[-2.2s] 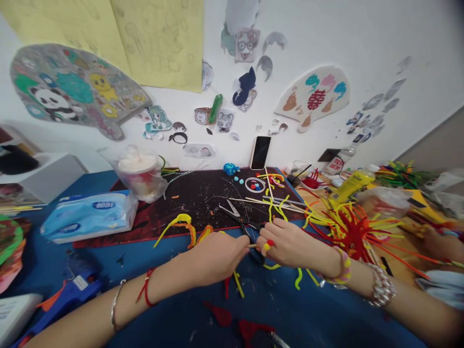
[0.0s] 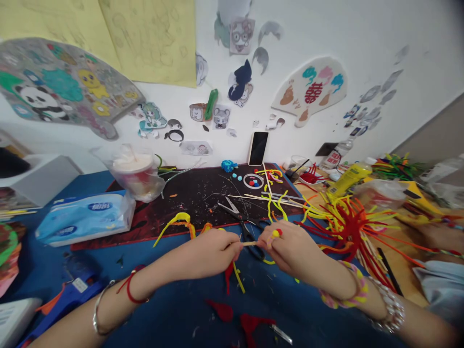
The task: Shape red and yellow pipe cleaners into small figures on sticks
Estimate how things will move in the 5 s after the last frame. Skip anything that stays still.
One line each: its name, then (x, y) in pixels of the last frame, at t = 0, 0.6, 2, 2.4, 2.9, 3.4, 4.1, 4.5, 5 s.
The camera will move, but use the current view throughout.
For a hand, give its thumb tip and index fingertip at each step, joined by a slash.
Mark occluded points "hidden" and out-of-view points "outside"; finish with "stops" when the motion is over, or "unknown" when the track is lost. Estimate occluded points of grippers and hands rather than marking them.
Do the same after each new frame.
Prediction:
short wooden stick: (249, 244) (225, 223) (224, 195) (236, 208) (243, 227) (256, 239) (247, 229) (254, 239) (248, 230)
black-handled scissors: (242, 221) (242, 221) (258, 222) (247, 242) (250, 247) (256, 258) (256, 250) (260, 254) (255, 251)
left hand: (240, 243)/(234, 261) (220, 224)/(211, 238) (219, 202)/(222, 204) (231, 214)/(232, 220) (240, 233)/(235, 240) (249, 246)/(244, 252) (241, 238)/(240, 240) (243, 250)/(245, 253) (241, 238)/(239, 243)
right hand: (261, 241)/(264, 247) (262, 233)/(266, 230) (264, 249)/(253, 243) (251, 275)/(242, 262) (253, 281)/(238, 266) (249, 296)/(233, 246) (247, 269)/(250, 258) (252, 271)/(251, 254) (246, 271)/(250, 263)

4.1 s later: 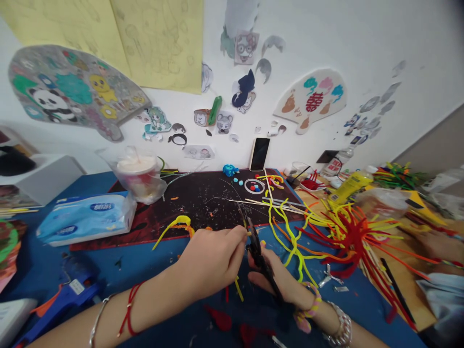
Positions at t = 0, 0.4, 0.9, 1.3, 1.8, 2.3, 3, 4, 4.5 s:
short wooden stick: (248, 234) (255, 245) (249, 235) (251, 242) (247, 237) (248, 233) (256, 305) (259, 268) (253, 238)
black-handled scissors: (257, 256) (262, 260) (257, 257) (255, 263) (255, 258) (254, 253) (251, 283) (255, 274) (257, 255)
left hand: (242, 243)/(241, 246) (244, 255)/(246, 258) (242, 243)/(240, 248) (240, 249)/(239, 253) (241, 245)/(238, 246) (243, 238)/(240, 236) (225, 305)/(232, 315) (241, 273)/(239, 280) (247, 242)/(240, 250)
right hand: (247, 276)/(251, 265) (253, 278)/(252, 260) (246, 278)/(251, 270) (243, 282)/(243, 266) (246, 279)/(252, 278) (247, 273)/(254, 271) (248, 303)/(241, 260) (245, 287)/(247, 243) (256, 298)/(234, 268)

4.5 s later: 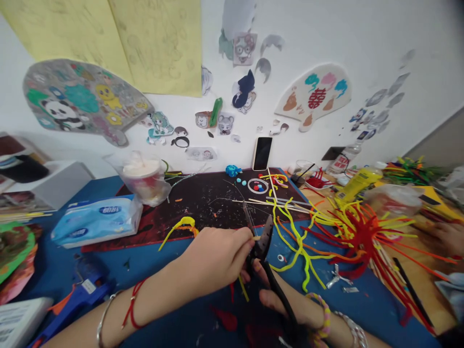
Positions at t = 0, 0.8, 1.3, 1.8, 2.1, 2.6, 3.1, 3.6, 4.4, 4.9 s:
short wooden stick: (256, 239) (257, 234) (260, 244) (262, 248) (258, 242) (257, 247) (254, 240) (253, 241) (255, 237) (251, 238)
black-handled scissors: (261, 255) (265, 255) (264, 263) (264, 269) (263, 267) (260, 273) (261, 266) (258, 268) (265, 265) (261, 260)
left hand: (250, 243)/(244, 251) (252, 241)/(254, 237) (253, 255)/(249, 255) (254, 256)/(250, 259) (248, 250)/(246, 248) (241, 262)/(247, 257) (236, 252)/(241, 249) (236, 254)/(242, 252) (241, 250)/(242, 249) (236, 247)/(239, 245)
right hand: (260, 299)/(238, 268) (252, 280)/(247, 253) (251, 292)/(243, 257) (253, 299)/(241, 266) (252, 282)/(257, 278) (245, 290)/(243, 264) (250, 283)/(253, 278) (244, 284)/(244, 254) (253, 283)/(263, 286) (250, 276)/(248, 249)

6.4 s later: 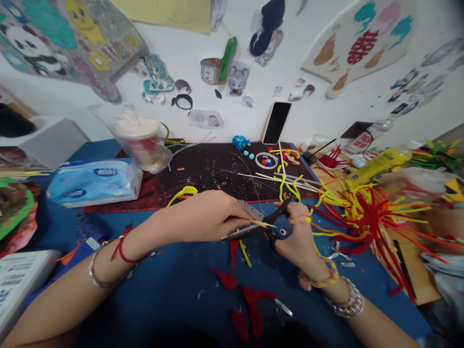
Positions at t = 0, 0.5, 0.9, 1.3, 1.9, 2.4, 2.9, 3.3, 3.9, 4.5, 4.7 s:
short wooden stick: (265, 218) (271, 222) (272, 215) (273, 209) (269, 209) (267, 210) (269, 212) (270, 209) (274, 212) (265, 216) (256, 215)
black-handled scissors: (265, 222) (274, 225) (273, 224) (275, 229) (270, 227) (267, 228) (268, 229) (272, 232) (275, 229) (271, 234) (270, 235)
right hand: (270, 227)/(275, 207) (266, 230)/(272, 210) (261, 233)/(267, 213) (263, 262)/(252, 232) (259, 257)/(251, 234) (256, 257)/(250, 237) (256, 259)/(250, 239) (269, 253)/(257, 235) (261, 253)/(253, 234) (261, 261)/(250, 234) (256, 255)/(252, 236)

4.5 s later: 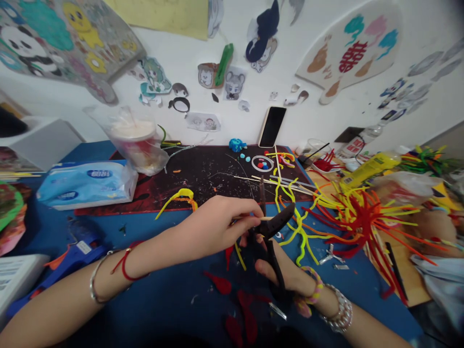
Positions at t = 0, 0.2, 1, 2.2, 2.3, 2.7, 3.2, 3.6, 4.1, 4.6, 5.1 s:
short wooden stick: (258, 218) (250, 218) (254, 215) (270, 226) (267, 223) (253, 214) (252, 213) hidden hidden hidden (236, 196)
black-handled scissors: (265, 237) (264, 238) (261, 235) (267, 243) (267, 241) (265, 239) (262, 238) (254, 235) (253, 239) (252, 235) (259, 217)
left hand: (254, 221)/(263, 229) (255, 221)/(261, 227) (256, 218)/(257, 223) (260, 229)/(266, 233) (259, 226)/(265, 231) (251, 218)/(251, 223) (241, 219)/(241, 220) (229, 224)/(236, 225) (231, 230)/(238, 230) (232, 222)/(234, 225) (246, 197)/(241, 184)
right hand: (254, 264)/(244, 237) (250, 259)/(247, 239) (249, 257)/(245, 237) (244, 257)/(248, 226) (247, 258)/(250, 231) (254, 254)/(259, 249) (251, 255)/(256, 249) (246, 261)/(250, 248) (247, 261)/(248, 252) (252, 259)/(250, 258) (251, 241)/(247, 240)

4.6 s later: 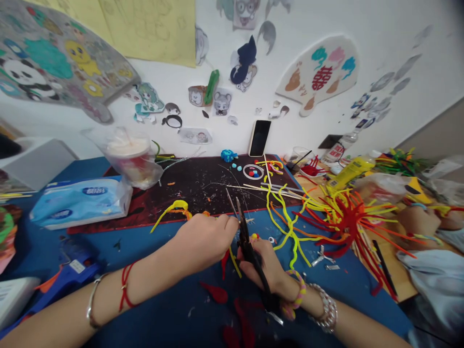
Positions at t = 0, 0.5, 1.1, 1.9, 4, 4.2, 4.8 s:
short wooden stick: hidden (229, 205) (227, 189) outside hidden (190, 210) (249, 196)
black-handled scissors: (245, 242) (251, 224) (244, 212) (247, 212) (239, 219) (252, 207) (259, 206)
left hand: (224, 230)/(227, 233) (235, 205)/(231, 194) (255, 238)/(250, 218) (263, 235)/(252, 215) unknown
right hand: (247, 265)/(244, 265) (245, 248)/(241, 247) (239, 226)/(245, 233) (245, 231)/(245, 230) (249, 235)/(252, 231) (255, 224)/(259, 216) (266, 203)/(266, 205)

